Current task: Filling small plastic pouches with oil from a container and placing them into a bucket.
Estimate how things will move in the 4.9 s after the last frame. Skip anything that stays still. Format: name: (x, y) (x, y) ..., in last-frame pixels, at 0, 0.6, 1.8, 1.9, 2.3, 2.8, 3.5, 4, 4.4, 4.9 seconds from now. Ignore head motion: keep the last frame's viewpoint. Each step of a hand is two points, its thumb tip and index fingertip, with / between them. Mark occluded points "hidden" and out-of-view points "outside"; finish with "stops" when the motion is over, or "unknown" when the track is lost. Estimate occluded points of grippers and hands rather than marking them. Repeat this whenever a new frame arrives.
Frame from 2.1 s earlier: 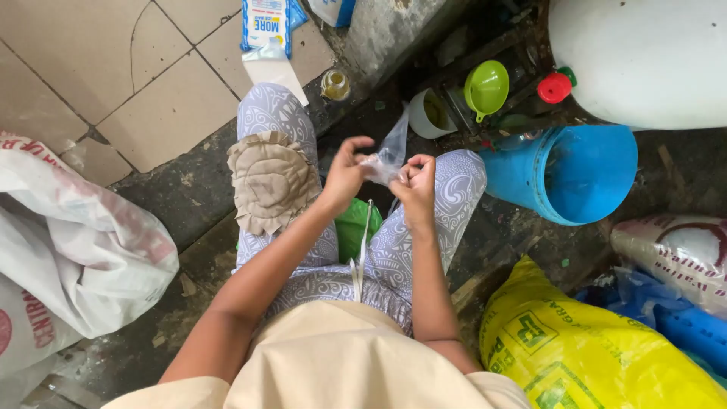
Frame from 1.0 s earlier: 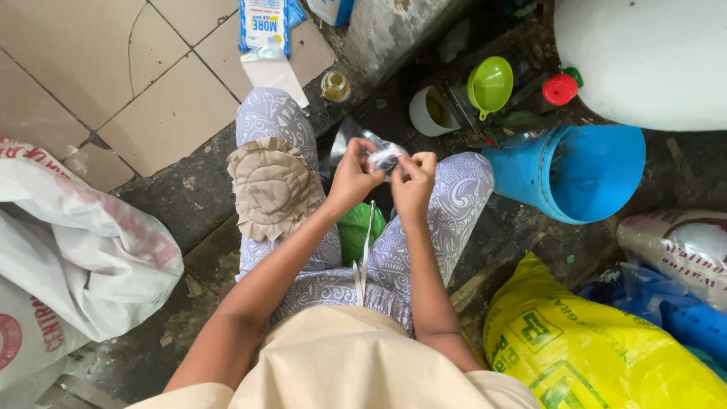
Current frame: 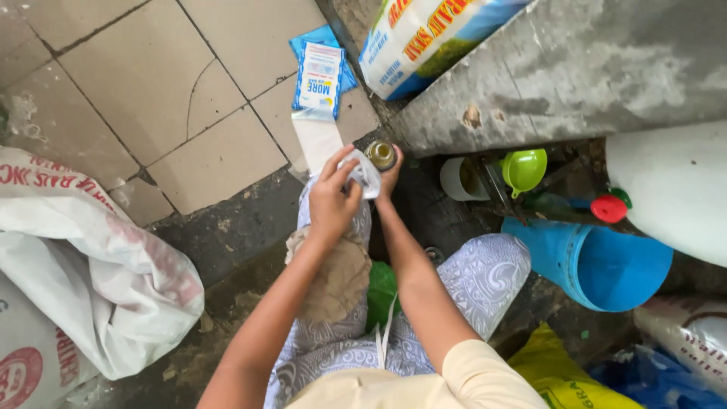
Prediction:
clear plastic pouch: (363, 174) (429, 188) (578, 256) (571, 253) (557, 239) (529, 207) (478, 193) (368, 156) (340, 192) (385, 212)
small glass bottle: (383, 157) (470, 205) outside outside outside (669, 235) (560, 210) (408, 144) (389, 155) (392, 153)
left hand: (354, 183)/(360, 162) (423, 199)/(437, 176) (605, 244)/(663, 224) (596, 238)/(647, 218) (558, 226)/(592, 227) (516, 207)/(557, 177) (473, 201)/(503, 169) (363, 173)/(374, 131) (334, 210)/(338, 173) (378, 229)/(394, 189)
right hand: (364, 161)/(396, 141) (454, 213)/(489, 185) (710, 261)/(717, 239) (708, 258)/(710, 241) (651, 245)/(654, 221) (615, 217)/(611, 191) (550, 225)/(550, 183) (389, 157)/(425, 127) (376, 167)/(404, 136) (425, 186)/(420, 179)

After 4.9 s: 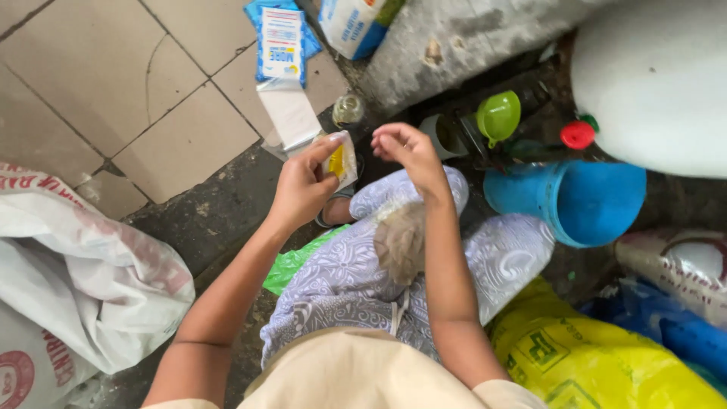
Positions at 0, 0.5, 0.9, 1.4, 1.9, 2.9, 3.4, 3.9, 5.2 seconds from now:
clear plastic pouch: (338, 161) (470, 254) (479, 267) (491, 276) (483, 278) (494, 286) (468, 274) (468, 290) (584, 257)
left hand: (333, 179)/(344, 138) (462, 257)/(487, 244) (461, 258)/(482, 248) (469, 254)/(482, 252) (488, 234)/(488, 231) (474, 260)/(476, 262) (502, 248)/(512, 250) (496, 258)/(503, 256) (549, 263)/(516, 264)
right hand: (382, 138)/(377, 131) (482, 250)/(491, 247) (503, 270)/(514, 269) (519, 314)/(555, 275) (477, 301)/(487, 301) (486, 306)/(501, 307) (500, 282)/(497, 283) (503, 318)/(499, 321) (630, 266)/(660, 256)

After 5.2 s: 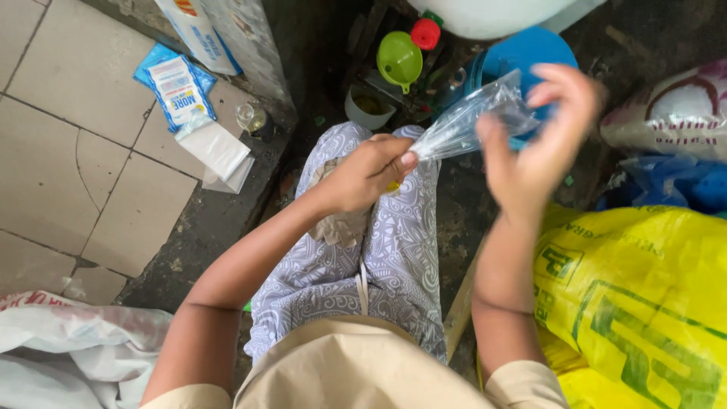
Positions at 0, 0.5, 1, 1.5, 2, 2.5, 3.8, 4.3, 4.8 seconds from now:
clear plastic pouch: (449, 136) (390, 197) (442, 172) (408, 197) (385, 216) (379, 228) (403, 217) (366, 217) (376, 217)
left hand: (416, 157)/(399, 175) (415, 194)/(428, 180) (452, 170)/(457, 159) (399, 207)/(412, 201) (398, 210)/(406, 207) (390, 225)/(393, 217) (397, 207)/(398, 203) (383, 241)/(389, 230) (388, 256)/(394, 259)
right hand: (476, 121)/(501, 97) (442, 194)/(448, 168) unknown

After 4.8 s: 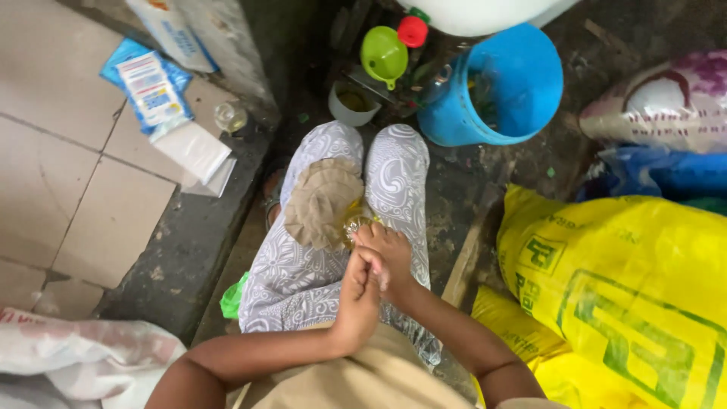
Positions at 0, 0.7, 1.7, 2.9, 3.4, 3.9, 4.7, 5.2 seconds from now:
small glass bottle: (232, 117) (232, 117) (251, 127) (397, 58) (388, 60) (394, 66) (394, 63) (401, 65)
red tap knob: (412, 31) (412, 31) (412, 31) (396, 35) (392, 41) (393, 41) (398, 37) (397, 37)
left hand: (374, 266)/(381, 270) (253, 149)/(247, 142) (269, 142)/(243, 119) (410, 32)/(391, 58) (366, 78)/(367, 95) (382, 35)/(404, 54) (398, 19)/(401, 56) (413, 42)/(386, 33)
right hand: (356, 233)/(366, 243) (481, 128)/(500, 110) (300, 182)/(326, 130) (371, 59)/(401, 52) (363, 63)/(399, 47) (379, 63)/(399, 57) (368, 58)/(400, 49) (381, 58)/(403, 48)

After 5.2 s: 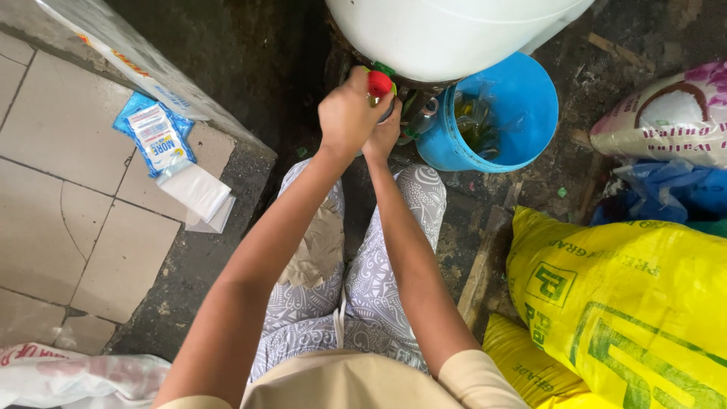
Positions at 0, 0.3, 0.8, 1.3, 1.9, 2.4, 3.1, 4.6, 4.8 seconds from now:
small glass bottle: (385, 109) (380, 107) (382, 107) (382, 108) (379, 106) (375, 104) (379, 106) (217, 161) (235, 158)
left hand: (391, 91)/(364, 84) (391, 102)/(361, 67) (389, 93)/(368, 95) (387, 88)/(359, 100) (387, 81)/(357, 104) (381, 75)/(371, 99) (372, 92)/(353, 88) (248, 274)/(251, 271) (201, 243)/(201, 233)
right hand: (365, 104)/(387, 93) (362, 102)/(386, 92) (362, 102)/(384, 91) (360, 105)/(381, 95) (356, 105)/(381, 93) (357, 107)/(377, 95) (361, 105)/(384, 91) (207, 181)/(205, 141) (221, 174)/(229, 140)

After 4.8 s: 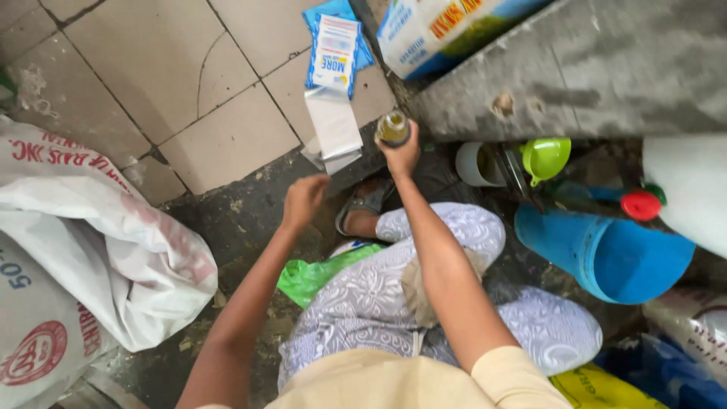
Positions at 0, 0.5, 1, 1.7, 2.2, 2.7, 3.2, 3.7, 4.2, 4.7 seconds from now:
clear plastic pouch: (332, 160) (332, 160) (339, 153) (336, 149) (359, 205) (366, 225) (374, 215) (378, 211) (371, 198) (349, 181)
left hand: (324, 189)/(329, 180) (327, 135)/(323, 106) (337, 135)/(328, 100) (334, 142)/(326, 138) (358, 209)/(351, 196) (361, 222)/(348, 200) (353, 206)/(333, 186) (360, 205)/(343, 186) (358, 198)/(362, 190) (340, 188)/(342, 171)
right hand: (375, 138)/(405, 114) (375, 145)/(408, 124) (377, 154)/(411, 130) (384, 207)/(390, 191) (359, 217)/(371, 201) (385, 225)/(396, 217) (378, 226)/(390, 206) (382, 227)/(389, 214) (376, 193)/(371, 180) (374, 148)/(412, 124)

